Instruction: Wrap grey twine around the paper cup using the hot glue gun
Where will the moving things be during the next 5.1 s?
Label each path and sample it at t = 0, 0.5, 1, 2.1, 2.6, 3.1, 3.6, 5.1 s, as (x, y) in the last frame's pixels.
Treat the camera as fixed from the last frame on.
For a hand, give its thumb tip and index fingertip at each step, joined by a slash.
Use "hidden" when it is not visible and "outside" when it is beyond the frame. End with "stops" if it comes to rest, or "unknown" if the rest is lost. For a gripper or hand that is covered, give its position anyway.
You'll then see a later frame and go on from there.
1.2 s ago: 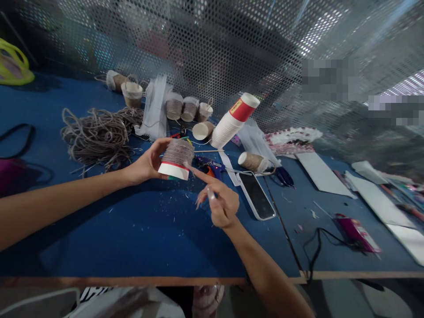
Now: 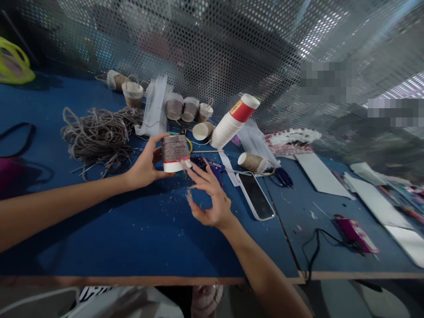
blue hot glue gun: (212, 167) (213, 168) (215, 169) (220, 163) (220, 163) (223, 161) (218, 166) (209, 168)
left hand: (177, 176)/(170, 137) (177, 174)/(168, 138) (178, 177)/(172, 140) (176, 169)/(164, 135) (175, 169)/(165, 135) (175, 169)/(165, 135) (174, 169)/(165, 135) (173, 180)/(176, 145)
right hand: (190, 198)/(191, 187) (202, 167)/(221, 170) (208, 171)/(219, 175) (213, 173)/(225, 174) (215, 173)/(225, 174) (217, 172)/(228, 174) (209, 169)/(224, 171) (223, 170)/(218, 176)

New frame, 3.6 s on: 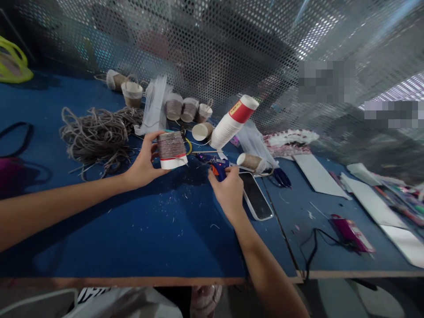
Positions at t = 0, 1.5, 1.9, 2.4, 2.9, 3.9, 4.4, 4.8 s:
twine-wrapped paper cup with red stripe: (172, 149) (177, 161) (178, 163) (178, 164) (177, 162) (171, 169) (172, 177) (172, 177)
blue hot glue gun: (217, 166) (209, 169) stops
left hand: (174, 170)/(165, 135) (173, 181)/(176, 145) (172, 181)/(178, 147) (173, 181)/(178, 147) (172, 180)/(177, 146) (181, 167)/(187, 149) (178, 171)/(172, 179) (179, 167)/(162, 177)
right hand: (208, 170)/(224, 171) (223, 171)/(218, 176) (203, 180)/(198, 184) (205, 180)/(201, 184) (220, 173)/(211, 178) (229, 168)/(211, 183) (220, 177)/(203, 186) (225, 181)/(208, 182)

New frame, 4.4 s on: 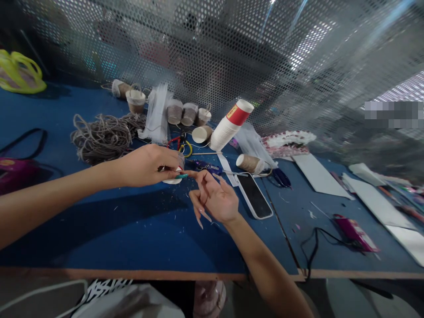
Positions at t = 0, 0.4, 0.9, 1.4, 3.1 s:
left hand: (179, 170)/(173, 178) (179, 166)/(164, 175) (174, 161)/(159, 169) (145, 106)/(148, 119) (101, 108)/(104, 111)
right hand: (218, 174)/(202, 184) (221, 178)/(207, 180) (223, 171)/(206, 179) (231, 160)/(215, 171) (194, 156)/(197, 160)

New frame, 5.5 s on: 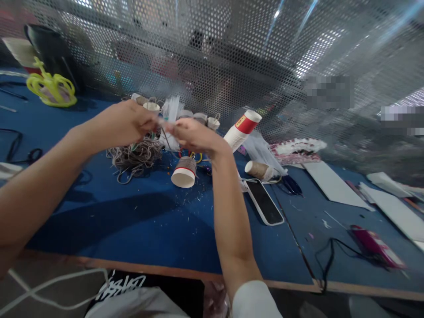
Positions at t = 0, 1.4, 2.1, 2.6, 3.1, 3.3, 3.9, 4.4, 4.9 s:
bundle of grey twine: (134, 155) (143, 147) (141, 148) stops
strand of grey twine: (166, 137) (158, 132) (196, 139) (197, 134) (193, 138) (188, 139) (184, 150) (188, 148) (188, 146)
left hand: (145, 125)/(147, 131) (139, 115)/(138, 117) unknown
right hand: (155, 123)/(168, 141) (146, 138)/(164, 147) (220, 103)/(225, 121) (193, 108)/(203, 120) (207, 129)/(211, 132) (199, 140)/(200, 139) (193, 140)/(201, 123) (196, 145)/(198, 144) (199, 146)/(195, 138)

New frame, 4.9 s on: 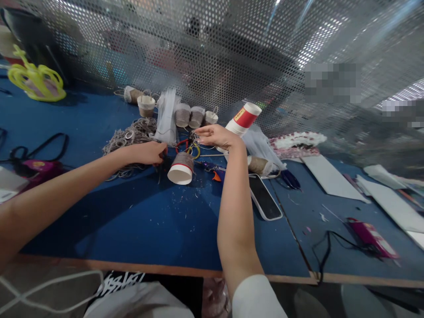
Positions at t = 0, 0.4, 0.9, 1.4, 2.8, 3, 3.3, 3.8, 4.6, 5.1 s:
twine-wrapped paper cup with red stripe: (181, 169) (181, 169) (181, 169) (181, 169) (181, 169) (181, 169) (181, 169) (181, 169) (193, 168) (199, 167)
strand of grey twine: (185, 141) (186, 141) (195, 137) (195, 139) (203, 130) (194, 134) (192, 137) (194, 143) hidden hidden
left hand: (159, 160)/(164, 157) (164, 154)/(166, 149) (189, 137)/(190, 135) (190, 139)/(192, 131) (202, 135)/(201, 128) (200, 120)/(196, 127) (194, 122)/(189, 135) (190, 131)/(185, 142) unknown
right hand: (197, 142)/(193, 133) (194, 135)/(205, 128) (192, 136)/(202, 127) (196, 136)/(203, 133) (203, 120)/(213, 130) (190, 119)/(202, 130) (189, 127)/(199, 143) (195, 136)/(203, 158) (206, 167)/(220, 179) (216, 172)/(223, 174)

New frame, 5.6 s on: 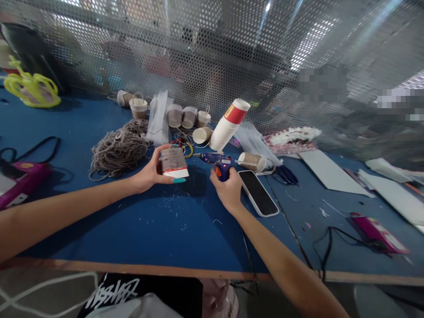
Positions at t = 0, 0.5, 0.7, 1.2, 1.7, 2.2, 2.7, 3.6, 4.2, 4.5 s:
twine-wrapped paper cup with red stripe: (174, 163) (174, 166) (174, 167) (172, 166) (172, 166) (172, 165) (172, 165) (171, 164) (149, 144) (151, 143)
blue hot glue gun: (220, 163) (218, 169) (218, 170) (214, 173) (213, 173) (215, 172) (216, 173) (218, 172) (216, 171) (213, 174)
left hand: (177, 180)/(171, 146) (181, 187)/(173, 148) (181, 187)/(173, 148) (181, 184)/(171, 147) (179, 183)/(170, 148) (179, 183)/(170, 148) (179, 182)/(169, 148) (178, 180)/(168, 146) (161, 163)/(135, 127) (158, 153)/(138, 125)
right hand: (211, 169)/(220, 173) (205, 178)/(217, 178) (206, 179)/(216, 178) (207, 180)/(212, 181) (208, 180)/(211, 181) (211, 179)/(213, 183) (213, 179)/(213, 180) (217, 178)/(216, 181) (212, 177)/(220, 176) (204, 181)/(225, 173)

